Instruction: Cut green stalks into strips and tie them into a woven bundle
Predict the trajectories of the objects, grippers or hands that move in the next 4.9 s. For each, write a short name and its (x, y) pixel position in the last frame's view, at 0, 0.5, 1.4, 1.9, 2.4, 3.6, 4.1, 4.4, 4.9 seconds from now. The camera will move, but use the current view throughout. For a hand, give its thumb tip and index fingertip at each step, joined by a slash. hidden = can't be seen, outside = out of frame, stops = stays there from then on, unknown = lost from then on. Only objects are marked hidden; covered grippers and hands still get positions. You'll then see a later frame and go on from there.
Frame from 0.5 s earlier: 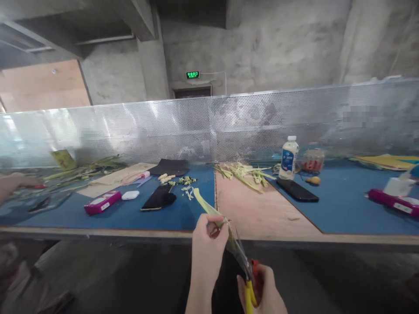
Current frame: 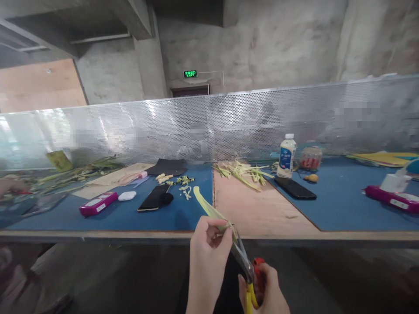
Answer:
pale green leaf strip: (213, 214) (219, 215) (219, 216) (223, 211) (240, 204) (237, 203) (210, 206) (218, 206) (220, 209)
yellow and red handled scissors: hidden (252, 273) (254, 270) (264, 269) (273, 267) (270, 272) (239, 284) (251, 282) (258, 249)
left hand: (231, 228)/(225, 229) (239, 232)/(235, 234) (242, 235)/(238, 235) (247, 231)/(244, 233) (268, 230)/(270, 232) (255, 225)/(258, 220) (216, 213)/(216, 206) (225, 218)/(224, 208) (225, 221)/(222, 212)

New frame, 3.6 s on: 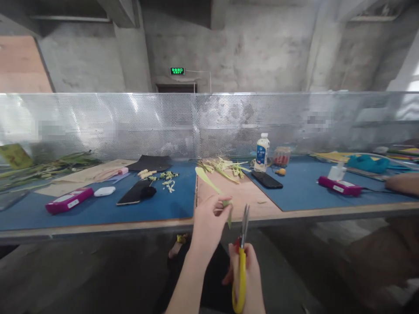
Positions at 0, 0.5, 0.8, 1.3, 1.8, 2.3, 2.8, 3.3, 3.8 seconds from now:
pale green leaf strip: (215, 189) (192, 194) (198, 193) (200, 195) (198, 186) (196, 193) (197, 185) (197, 196) (195, 192)
yellow and red handled scissors: (242, 248) (216, 261) (226, 259) (232, 228) (220, 172) (206, 178) (211, 183) (203, 181) (205, 174)
left hand: (230, 206)/(232, 202) (197, 200)/(197, 194) (204, 203)/(204, 195) (204, 205)/(201, 197) (195, 205)/(192, 200) (190, 198)/(202, 199) (203, 210)/(199, 216) (206, 217)/(197, 192) (201, 215)/(197, 208)
right hand: (232, 242)/(236, 253) (206, 260)/(211, 270) (214, 255)/(219, 263) (219, 224)/(221, 229) (201, 174)/(209, 176) (191, 187)/(206, 176) (201, 195)/(209, 184) (198, 192)/(203, 182) (198, 186)/(204, 180)

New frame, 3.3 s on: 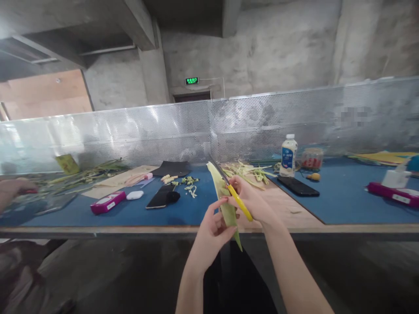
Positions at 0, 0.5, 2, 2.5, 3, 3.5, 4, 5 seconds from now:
pale green leaf strip: (225, 202) (222, 199) (214, 198) (220, 209) (217, 195) (203, 176) (219, 156) (232, 153)
yellow and red handled scissors: (230, 188) (231, 180) (227, 196) (228, 199) (224, 186) (246, 192) (248, 205) (250, 206)
left hand: (237, 226)/(224, 199) (229, 223)/(225, 216) (222, 218)/(219, 218) (221, 217)/(217, 215) (224, 208)/(220, 206) (214, 179)/(209, 174) (229, 162)/(227, 148) (244, 160)/(243, 145)
right hand: (225, 199)/(230, 189) (224, 192)/(231, 186) (219, 207)/(225, 197) (218, 207)/(228, 199) (216, 197)/(225, 187) (231, 195)/(241, 198) (232, 211)/(244, 209) (232, 209)/(242, 208)

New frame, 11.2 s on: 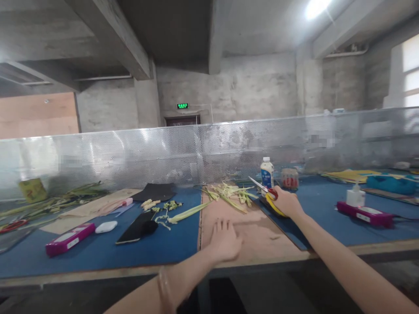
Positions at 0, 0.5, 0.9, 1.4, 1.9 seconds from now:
yellow and red handled scissors: (269, 194) (267, 194) (266, 194) (264, 202) (266, 193)
left hand: (248, 230)/(240, 219) (273, 227)/(275, 221) (304, 243)/(292, 227) outside (243, 210)/(241, 205)

